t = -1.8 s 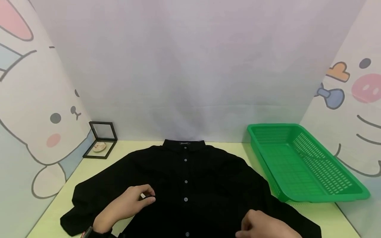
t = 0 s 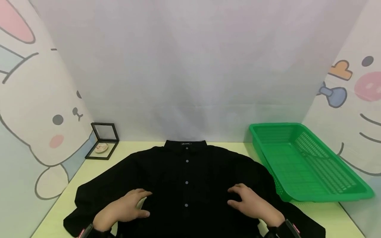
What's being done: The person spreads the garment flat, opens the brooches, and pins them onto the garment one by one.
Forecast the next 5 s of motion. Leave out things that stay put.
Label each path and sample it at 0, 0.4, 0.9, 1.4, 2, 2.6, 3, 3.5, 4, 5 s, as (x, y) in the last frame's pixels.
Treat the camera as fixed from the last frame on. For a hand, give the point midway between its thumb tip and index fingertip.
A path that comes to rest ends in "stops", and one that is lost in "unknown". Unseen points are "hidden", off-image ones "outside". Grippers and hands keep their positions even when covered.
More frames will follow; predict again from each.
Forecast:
left hand: (155, 202) (152, 188) (161, 184) (145, 179) (151, 188) (142, 197) (139, 196) (136, 207) (141, 210) (161, 192)
right hand: (230, 198) (239, 195) (241, 193) (248, 180) (246, 188) (249, 194) (249, 199) (251, 205) (253, 203) (232, 202)

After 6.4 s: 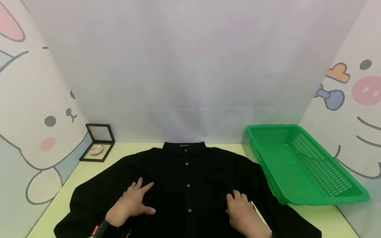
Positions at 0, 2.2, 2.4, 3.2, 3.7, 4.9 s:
left hand: (157, 196) (109, 209) (120, 204) (132, 202) (139, 200) (154, 216)

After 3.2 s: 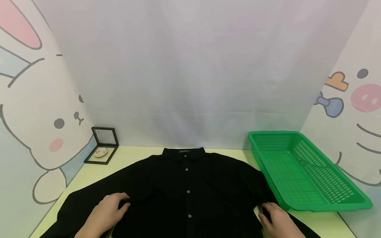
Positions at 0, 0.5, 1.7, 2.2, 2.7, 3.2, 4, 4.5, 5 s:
left hand: (134, 203) (140, 202) (155, 218) (163, 232) (177, 229) (156, 202) unknown
right hand: (262, 210) (249, 203) (235, 223) (229, 230) (221, 229) (231, 210) unknown

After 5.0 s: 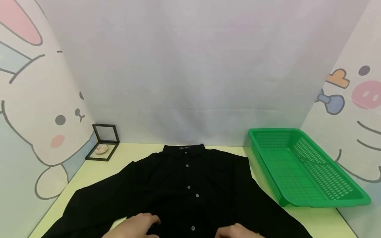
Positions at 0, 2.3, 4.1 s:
left hand: (163, 232) (144, 189) (158, 193)
right hand: outside (251, 196) (242, 202)

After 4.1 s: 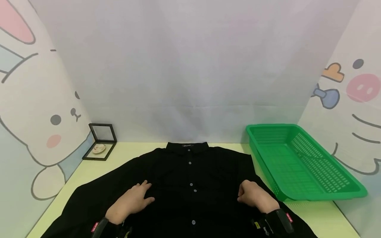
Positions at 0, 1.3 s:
left hand: (156, 191) (136, 208)

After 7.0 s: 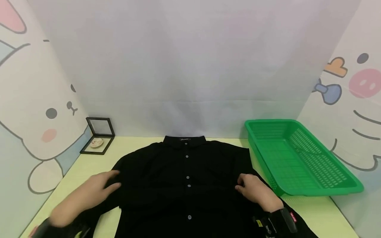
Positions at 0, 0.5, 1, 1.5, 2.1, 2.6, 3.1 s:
left hand: (122, 179) (161, 184) (158, 186) (159, 186) (158, 186) (159, 187) (171, 178)
right hand: (238, 184) (230, 191) (254, 195) (260, 202) (226, 200) (232, 198) (218, 189)

